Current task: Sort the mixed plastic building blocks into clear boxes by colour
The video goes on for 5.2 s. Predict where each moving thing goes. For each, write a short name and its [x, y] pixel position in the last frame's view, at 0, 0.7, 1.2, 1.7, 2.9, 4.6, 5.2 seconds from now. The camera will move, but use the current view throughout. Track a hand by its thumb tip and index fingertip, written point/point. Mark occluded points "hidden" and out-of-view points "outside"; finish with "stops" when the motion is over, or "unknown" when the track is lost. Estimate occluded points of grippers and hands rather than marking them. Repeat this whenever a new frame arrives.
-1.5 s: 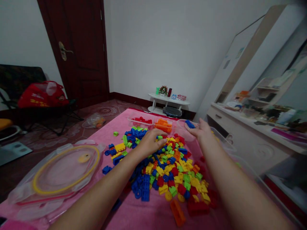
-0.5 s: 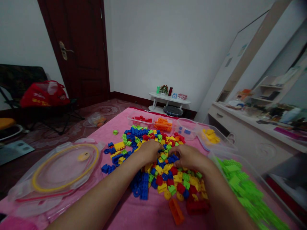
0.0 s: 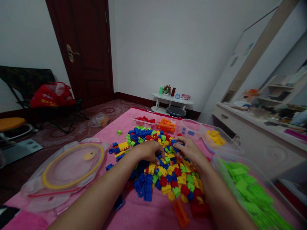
handful of blue blocks: [175, 146] [172, 146] [176, 145] [188, 132] stops
left hand: [158, 164]/[165, 158] [169, 136]/[172, 132] [175, 141]/[174, 128] [147, 132]/[144, 123] [154, 121]/[157, 119] [133, 127]/[128, 122] [146, 129]/[143, 126]
right hand: [173, 145]/[172, 143] [176, 134]/[170, 137] [177, 135]/[175, 137] [199, 112]/[196, 114] [141, 169]/[140, 157] [153, 157]/[153, 162] [162, 156]/[161, 161]

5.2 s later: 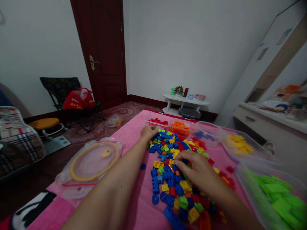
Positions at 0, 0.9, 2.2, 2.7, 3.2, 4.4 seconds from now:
pile of mixed blocks: [181, 169] [191, 177] [187, 174] [185, 171] stops
handful of blue blocks: hidden hidden hidden [174, 164] [171, 169] [194, 152]
left hand: [159, 131]/[155, 128] [180, 156]/[182, 150] [182, 140]/[185, 136] [166, 157]/[166, 157] [154, 186]/[167, 178] [192, 153]/[190, 147]
right hand: [177, 160]/[176, 166] [179, 226]/[174, 175] [190, 169]/[185, 163] [176, 169]/[174, 163] [185, 171]/[180, 164] [200, 143]/[192, 144]

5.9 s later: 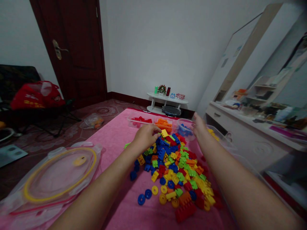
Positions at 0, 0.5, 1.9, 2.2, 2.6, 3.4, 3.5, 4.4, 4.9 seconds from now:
handful of blue blocks: [163, 147] [163, 149] [173, 144] [173, 146] [172, 148] [187, 132] stops
handful of blue blocks: hidden hidden hidden hidden hidden [165, 154] [164, 153] [172, 147] [171, 150]
left hand: [159, 134]/[162, 133] [161, 153]/[166, 137] [173, 140]/[179, 133] [176, 141]/[180, 132] [174, 133]/[176, 124] [144, 146]/[146, 142] [144, 147]/[147, 142] [158, 133]/[157, 135] [170, 138]/[175, 132]

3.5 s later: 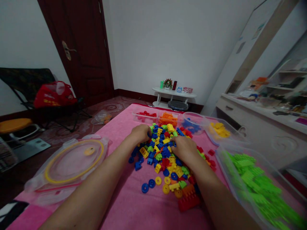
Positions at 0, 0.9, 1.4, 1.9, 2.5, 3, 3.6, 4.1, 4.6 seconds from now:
handful of blue blocks: [169, 147] [176, 140] [175, 143] [203, 115] [192, 124] hidden hidden hidden hidden
handful of red blocks: hidden hidden hidden hidden hidden [158, 128] [160, 135] [161, 137] [162, 139]
left hand: [148, 140]/[151, 136] [161, 126]/[161, 128] [173, 131]/[179, 124] [157, 112]/[158, 110] [165, 141]/[165, 136] [159, 122]/[160, 124] [163, 142]/[165, 141] [164, 173]/[171, 163] [169, 150]/[167, 149]
right hand: [174, 147]/[171, 142] [173, 128]/[170, 130] [177, 127]/[174, 129] [221, 102]/[204, 110] [180, 137]/[185, 138] [184, 137]/[183, 134] [181, 142]/[177, 139] [178, 146]/[170, 141] [180, 136]/[176, 130]

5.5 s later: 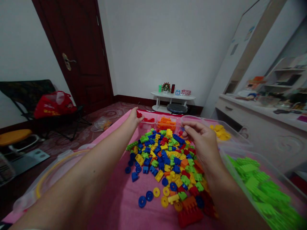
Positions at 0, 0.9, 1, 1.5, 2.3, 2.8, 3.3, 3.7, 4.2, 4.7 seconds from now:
handful of red blocks: hidden hidden hidden [161, 140] [152, 139] [155, 140] [152, 139] [141, 115] [144, 121] [144, 121]
large red block: [190, 217] [190, 217] [190, 217] [190, 217] [190, 217] [175, 180] [154, 135] [141, 114] hidden hidden
yellow building block: hidden [169, 134] [169, 134] [169, 134] [169, 134] [169, 134] [169, 134] [169, 134] [166, 135] [162, 137]
right hand: [186, 126]/[183, 124] [198, 153]/[192, 147] [197, 153]/[191, 148] [185, 139]/[186, 137] [168, 154]/[164, 147] [175, 183]/[173, 181] [172, 126]/[173, 125] [187, 120]/[185, 121] [177, 144]/[175, 133] [174, 145]/[169, 136]

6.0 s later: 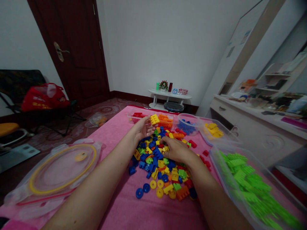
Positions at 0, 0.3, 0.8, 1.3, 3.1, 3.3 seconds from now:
yellow building block: [154, 119] [154, 119] [160, 120] [179, 132] [175, 136] [170, 137]
small yellow block: [166, 149] [163, 149] [169, 128] [175, 131] [170, 131] [168, 132]
left hand: [151, 117]/[155, 121] [151, 117]/[154, 121] [158, 117]/[158, 120] [169, 136]/[173, 131] [155, 129]/[154, 131] [159, 128]/[159, 130]
right hand: [165, 153]/[162, 145] [163, 153]/[159, 147] [167, 133]/[168, 129] [181, 123]/[176, 126] [174, 128]/[171, 128] [170, 127]/[165, 129]

